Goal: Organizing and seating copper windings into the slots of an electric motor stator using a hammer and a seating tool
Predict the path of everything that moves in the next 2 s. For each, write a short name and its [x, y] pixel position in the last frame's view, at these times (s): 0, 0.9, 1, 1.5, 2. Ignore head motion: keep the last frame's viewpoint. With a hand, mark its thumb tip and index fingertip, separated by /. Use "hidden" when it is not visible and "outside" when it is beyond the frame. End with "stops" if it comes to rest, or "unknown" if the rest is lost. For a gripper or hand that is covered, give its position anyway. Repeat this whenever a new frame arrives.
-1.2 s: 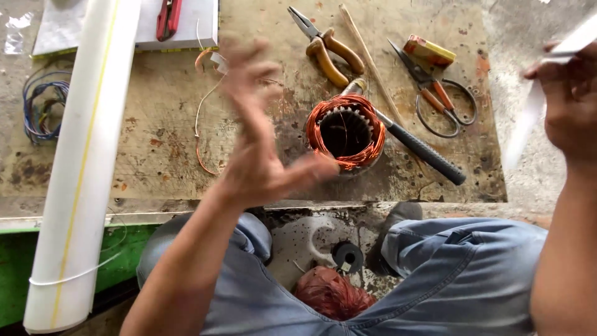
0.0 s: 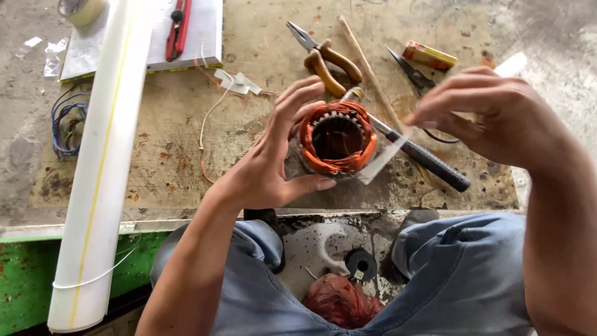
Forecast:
long white insulation paper strip: [437, 116] [457, 108] [465, 109] [441, 101] [443, 98]
left hand: [336, 184]/[316, 93] [378, 182]/[358, 142] [377, 182]/[357, 143] [367, 162]/[356, 150] [369, 161]/[358, 157]
right hand: [424, 125]/[412, 124] [435, 128]/[421, 127] [445, 125]/[430, 123] [402, 129]/[399, 126] [380, 151]/[374, 143]

